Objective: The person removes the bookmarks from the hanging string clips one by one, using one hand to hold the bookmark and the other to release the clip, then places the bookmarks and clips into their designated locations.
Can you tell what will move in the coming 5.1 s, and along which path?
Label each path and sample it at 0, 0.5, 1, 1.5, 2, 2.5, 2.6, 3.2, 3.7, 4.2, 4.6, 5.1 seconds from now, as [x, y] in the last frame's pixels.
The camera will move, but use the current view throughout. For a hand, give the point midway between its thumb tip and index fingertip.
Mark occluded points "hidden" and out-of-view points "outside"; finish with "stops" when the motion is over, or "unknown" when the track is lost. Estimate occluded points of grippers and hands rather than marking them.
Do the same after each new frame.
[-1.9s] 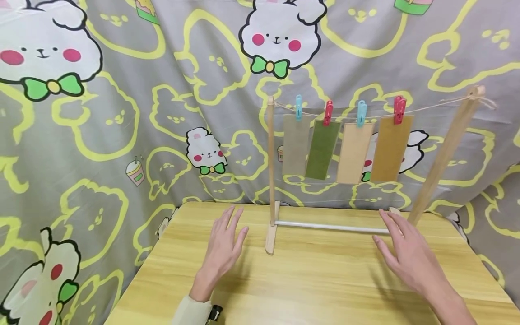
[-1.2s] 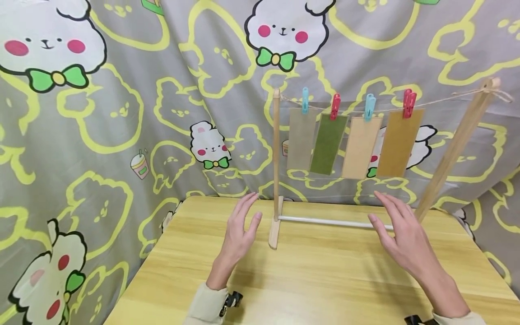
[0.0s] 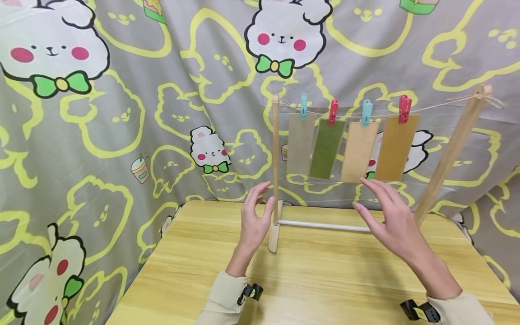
left hand: [273, 191] [275, 184] [285, 178] [287, 172] [290, 169] [295, 169] [296, 169] [294, 173] [290, 173] stops
right hand: [361, 196] [353, 188] [344, 184] [336, 173] [332, 162] [330, 158] [329, 156] [325, 150] [325, 142] [320, 129] [318, 119] [311, 105]

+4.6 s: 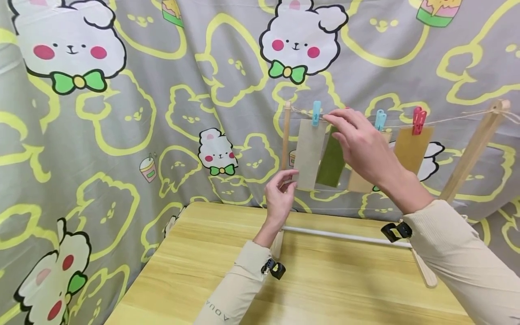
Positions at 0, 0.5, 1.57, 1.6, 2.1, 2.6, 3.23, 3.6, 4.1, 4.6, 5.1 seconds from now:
light gray bookmark: [310, 155] [309, 155] [308, 155] [308, 154] [308, 155] [309, 154] [306, 155] [306, 155] [303, 157] [298, 159] [297, 163]
light blue clothespin: [316, 113] [316, 113] [316, 113] [316, 113] [315, 115] [316, 114] [320, 105] [325, 101] [339, 98] [357, 102] [374, 122]
left hand: [298, 178] [296, 177] [296, 177] [296, 177] [296, 177] [296, 176] [294, 178] [293, 178] [290, 180] [286, 184] [284, 188]
right hand: [332, 125] [325, 112] [316, 95] [316, 97] [315, 100] [316, 103] [324, 92] [332, 87] [348, 85] [365, 92] [383, 116]

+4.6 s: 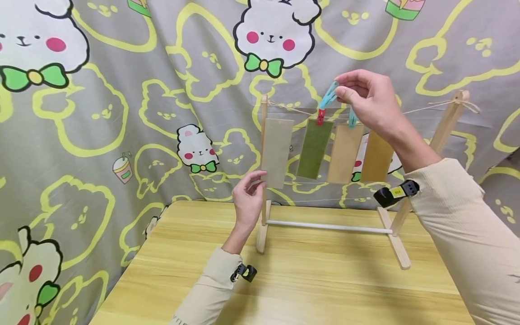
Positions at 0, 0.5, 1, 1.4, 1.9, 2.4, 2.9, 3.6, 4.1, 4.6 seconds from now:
light gray bookmark: [276, 153] [274, 158] [270, 162] [267, 165] [261, 175] [252, 182] [239, 184] [237, 192] [231, 194] [229, 196]
light blue clothespin: [329, 95] [346, 115] [356, 129] [360, 140] [362, 162] [369, 178] [386, 193] [411, 208] [417, 210] [411, 211]
left hand: [265, 179] [263, 183] [260, 187] [256, 190] [251, 201] [243, 209] [233, 211] [228, 218] [224, 220] [221, 222]
right hand: [337, 85] [355, 109] [367, 124] [372, 135] [375, 157] [383, 176] [404, 191] [429, 205] [435, 209] [426, 209]

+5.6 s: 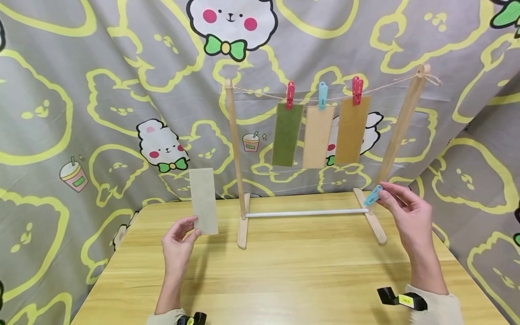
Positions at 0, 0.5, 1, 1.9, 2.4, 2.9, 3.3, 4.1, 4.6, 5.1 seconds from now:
light gray bookmark: [204, 201] [206, 205] [210, 209] [211, 215] [211, 218] [214, 222] [215, 224] [220, 228] [221, 229] [223, 231]
light blue clothespin: [374, 196] [371, 202] [369, 206] [365, 215] [364, 219] [364, 224] [362, 226] [360, 232] [356, 233] [355, 234]
left hand: [197, 227] [198, 230] [201, 232] [201, 237] [203, 239] [204, 243] [206, 245] [210, 247] stops
right hand: [385, 191] [380, 197] [375, 199] [370, 207] [369, 210] [367, 214] [365, 216] [360, 223] [357, 225] [355, 226]

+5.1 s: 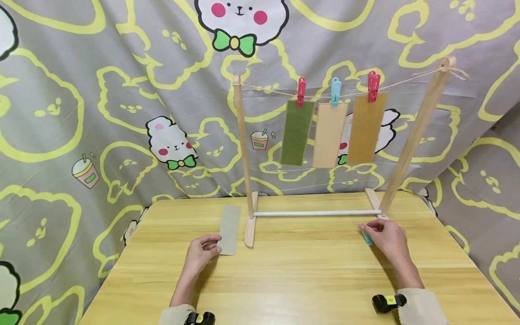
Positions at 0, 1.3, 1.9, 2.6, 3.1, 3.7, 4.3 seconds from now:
light gray bookmark: [230, 230] [231, 234] [229, 237] [227, 242] stops
left hand: [219, 246] [221, 251] [221, 253] [221, 251] [222, 244] [223, 240] [230, 234]

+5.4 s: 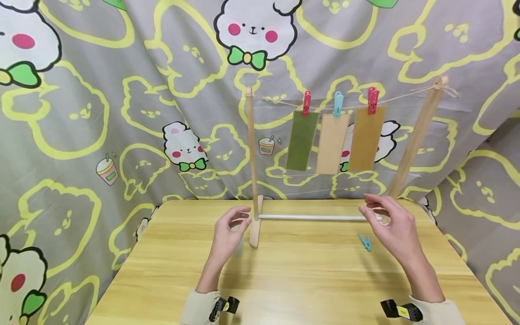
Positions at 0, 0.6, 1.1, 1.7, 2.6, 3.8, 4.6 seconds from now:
left hand: [251, 216] [259, 205] [262, 197] [268, 190] [272, 177] [274, 168] [278, 164]
right hand: [365, 204] [360, 199] [357, 191] [350, 182] [342, 170] [331, 153] [328, 134]

